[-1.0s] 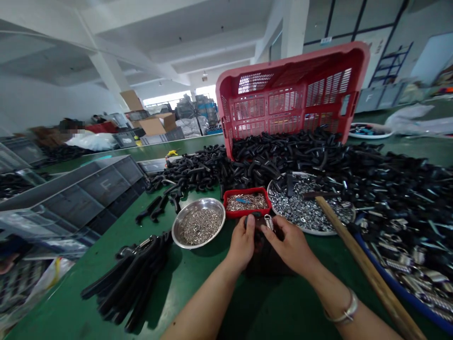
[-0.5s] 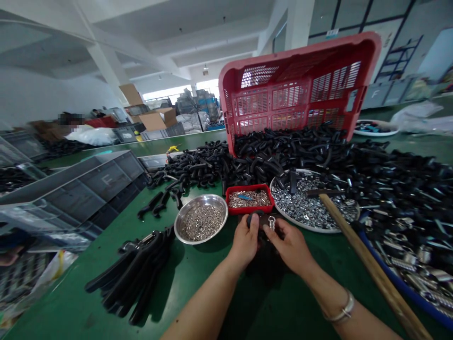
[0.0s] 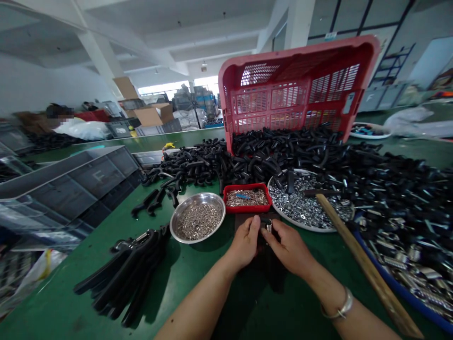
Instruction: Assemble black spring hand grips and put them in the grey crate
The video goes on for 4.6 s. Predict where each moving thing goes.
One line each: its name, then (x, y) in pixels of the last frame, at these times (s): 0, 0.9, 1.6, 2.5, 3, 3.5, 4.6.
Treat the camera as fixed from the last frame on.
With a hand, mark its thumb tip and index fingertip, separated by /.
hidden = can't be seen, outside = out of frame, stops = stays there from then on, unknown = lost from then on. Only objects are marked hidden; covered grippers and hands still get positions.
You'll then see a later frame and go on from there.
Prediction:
left hand: (258, 217)/(265, 227) (286, 259)/(259, 214) (275, 259)/(264, 216) (245, 189)/(246, 189) (253, 225)/(253, 224) (253, 226)/(252, 227) (276, 260)/(256, 221)
right hand: (263, 229)/(266, 236) (260, 220)/(257, 222) (255, 202)/(252, 203) (257, 193)/(255, 193) (272, 217)/(271, 219) (274, 222)/(269, 222) (274, 230)/(266, 222)

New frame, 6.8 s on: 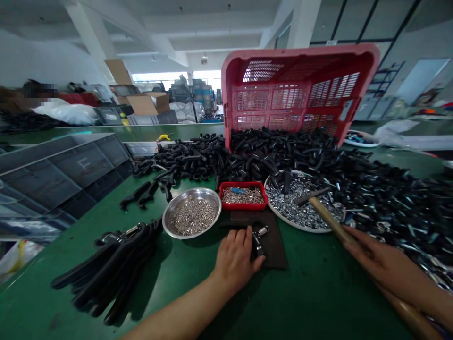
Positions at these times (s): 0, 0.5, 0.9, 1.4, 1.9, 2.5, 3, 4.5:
black spring hand grip: (255, 235) (248, 230) (251, 233) (250, 234) (250, 234) (248, 235) (248, 234) (244, 236)
wooden-handled hammer: (343, 236) (332, 235) stops
small blue-handled pick tool: (239, 191) (239, 191) (239, 191) (238, 190) (261, 186) (272, 216) (271, 212) (248, 218)
left hand: (262, 255)/(251, 227) (245, 207)/(252, 233) (242, 224)/(239, 213) stops
right hand: (347, 245)/(340, 228) (265, 221)/(261, 219) (255, 203)/(255, 203) (241, 193)/(242, 189) (254, 194)/(256, 195) (258, 219)/(264, 218) (256, 219)/(263, 217) (246, 226)/(250, 225)

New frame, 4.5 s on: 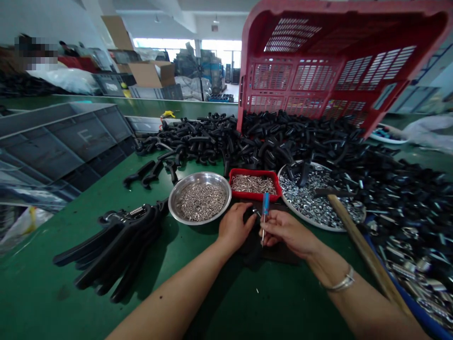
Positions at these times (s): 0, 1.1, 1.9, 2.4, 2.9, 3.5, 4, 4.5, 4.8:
black spring hand grip: (256, 230) (258, 230) (261, 230) (260, 230) (266, 232) stops
small blue-handled pick tool: (265, 212) (291, 215) (288, 202) (271, 205) (296, 213) (302, 215) (300, 214) (298, 213) (297, 211)
left hand: (254, 216)/(252, 205) (254, 215)/(252, 205) (255, 215)/(253, 205) (255, 215)/(253, 205) (266, 228)/(268, 219) (262, 228)/(266, 227) (265, 223)/(265, 220) stops
right hand: (263, 221)/(265, 220) (273, 218)/(276, 216) (272, 211)/(275, 211) (264, 216)/(267, 216) (282, 221)/(285, 221) (286, 222)/(288, 223) (285, 221)/(286, 221) (281, 221)/(284, 220) (281, 219)/(284, 219)

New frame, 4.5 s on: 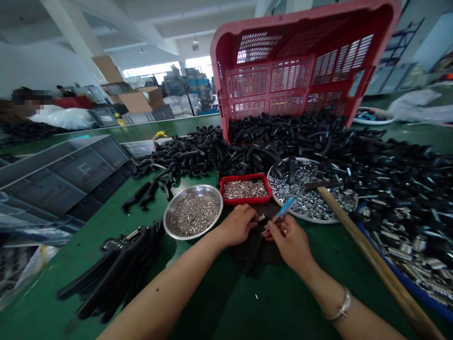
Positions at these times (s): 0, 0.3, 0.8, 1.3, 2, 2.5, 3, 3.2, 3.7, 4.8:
black spring hand grip: (258, 232) (258, 232) (256, 232) (253, 232) (252, 227) (236, 235) stops
small blue-handled pick tool: (282, 211) (282, 209) (283, 209) (275, 207) (281, 177) (244, 169) (248, 175) stops
left hand: (256, 224)/(256, 222) (256, 225)/(257, 222) (249, 238)/(253, 228) (245, 235)/(251, 228) (248, 228)/(253, 223) (206, 216)/(206, 214) (200, 208)/(200, 210) (200, 208)/(198, 209) (193, 203)/(195, 200) (232, 214)/(231, 216)
right hand: (267, 221)/(272, 220) (267, 220)/(272, 219) (267, 221)/(272, 220) (259, 218)/(263, 215) (261, 185)/(264, 184) (230, 185)/(235, 187) (206, 203)/(207, 204) (207, 204)/(207, 205) (207, 205)/(208, 205) (274, 207)/(270, 206)

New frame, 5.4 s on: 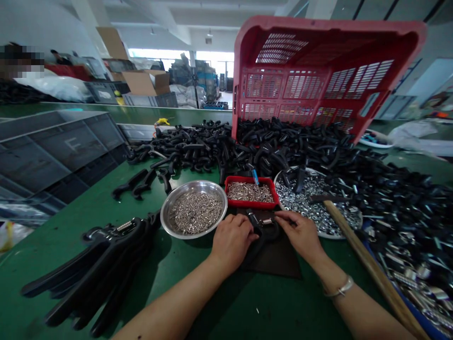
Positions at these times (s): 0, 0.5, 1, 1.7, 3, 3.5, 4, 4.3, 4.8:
left hand: (256, 236)/(251, 232) (256, 236)/(251, 232) (257, 233)/(251, 231) (271, 218)/(263, 230) (248, 227)/(250, 223) (246, 226)/(245, 225) (244, 225)/(245, 224) (248, 223)/(249, 221) (258, 219)/(260, 219)
right hand: (279, 217)/(275, 214) (278, 221)/(268, 217) (277, 220)/(270, 217) (269, 228)/(267, 228) (265, 225)/(263, 226) (262, 223)/(261, 226) (261, 222)/(263, 225) (262, 224)/(263, 225) (272, 235)/(266, 229)

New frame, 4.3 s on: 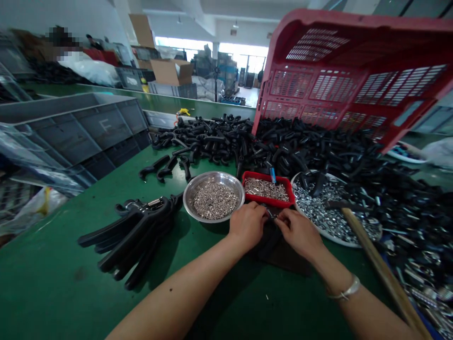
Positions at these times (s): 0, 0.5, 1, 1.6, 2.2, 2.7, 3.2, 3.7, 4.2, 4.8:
black spring hand grip: (270, 228) (277, 227) (278, 229) (276, 229) (284, 229) (283, 229) (282, 230) (281, 229) (279, 230) (277, 231)
wooden-handled hammer: (371, 251) (371, 251) (371, 251) (371, 251) (371, 251) (376, 269) (350, 273) (359, 259) (389, 253) (339, 253)
left hand: (266, 217)/(266, 216) (276, 215)/(277, 216) (277, 217)/(276, 218) (277, 220)/(276, 220) (279, 227)/(287, 218) (283, 246)/(284, 223) (273, 244)/(283, 225) (272, 243)/(284, 225) (270, 240)/(277, 213) (269, 240)/(271, 215)
right hand: (278, 220)/(279, 222) (289, 232)/(283, 226) (290, 232)/(283, 226) (290, 232)/(284, 227) (340, 241)/(337, 229) (375, 270)/(376, 262) (381, 315)/(369, 272) (390, 305)/(374, 265) (399, 302)/(401, 261) (364, 288)/(344, 250)

